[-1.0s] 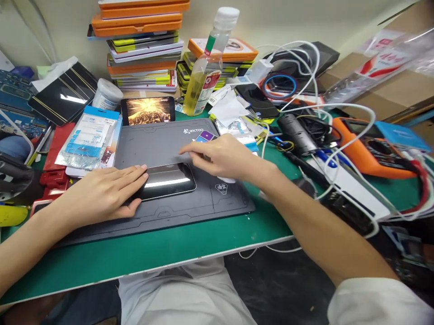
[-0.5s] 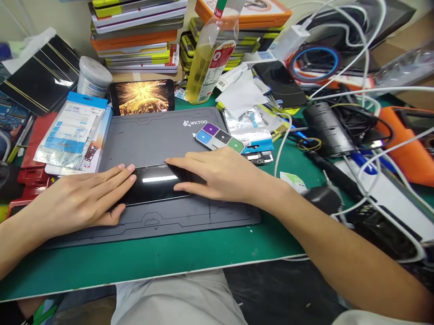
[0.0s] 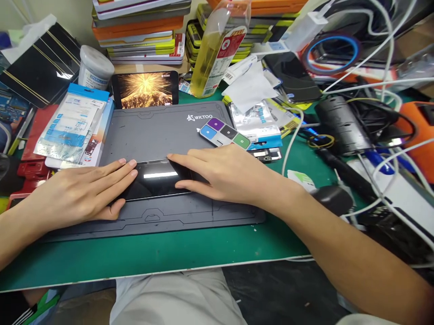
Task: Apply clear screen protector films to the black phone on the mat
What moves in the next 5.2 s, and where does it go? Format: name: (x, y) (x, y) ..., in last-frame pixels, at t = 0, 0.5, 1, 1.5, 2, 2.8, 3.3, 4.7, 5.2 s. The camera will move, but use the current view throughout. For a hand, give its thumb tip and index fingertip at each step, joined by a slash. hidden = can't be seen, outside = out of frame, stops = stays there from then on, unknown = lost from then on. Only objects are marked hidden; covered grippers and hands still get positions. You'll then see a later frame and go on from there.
left hand: (117, 193)/(145, 175) (114, 194)/(144, 182) (112, 194)/(144, 180) (125, 198)/(134, 165) (126, 199)/(138, 169) (124, 197)/(142, 167) (125, 197)/(140, 172) stops
right hand: (174, 182)/(167, 159) (174, 180)/(168, 159) (175, 181)/(168, 159) (176, 179)/(168, 159) (175, 180)/(168, 160) (176, 180)/(168, 159) (175, 180)/(167, 157) (174, 191)/(167, 157) (177, 193)/(167, 159)

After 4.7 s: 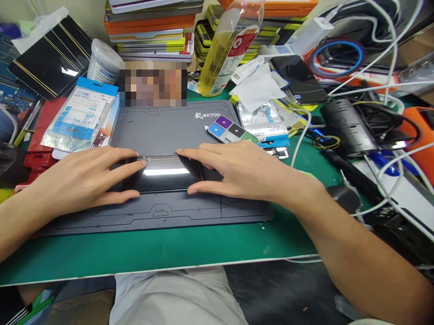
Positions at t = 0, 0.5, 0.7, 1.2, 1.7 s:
clear screen protector film: (163, 172) (164, 172) (164, 169) (154, 129) (138, 69)
small white cleaning wipe: hidden (222, 170) (222, 170) (190, 152) (169, 165)
left hand: (132, 193)/(146, 166) (133, 190)/(147, 166) (131, 183)/(145, 160) (96, 140)/(127, 122) (84, 128)/(110, 104)
right hand: (182, 186)/(174, 152) (185, 188)/(174, 154) (186, 188)/(173, 149) (202, 150)/(206, 60) (182, 190)/(158, 172)

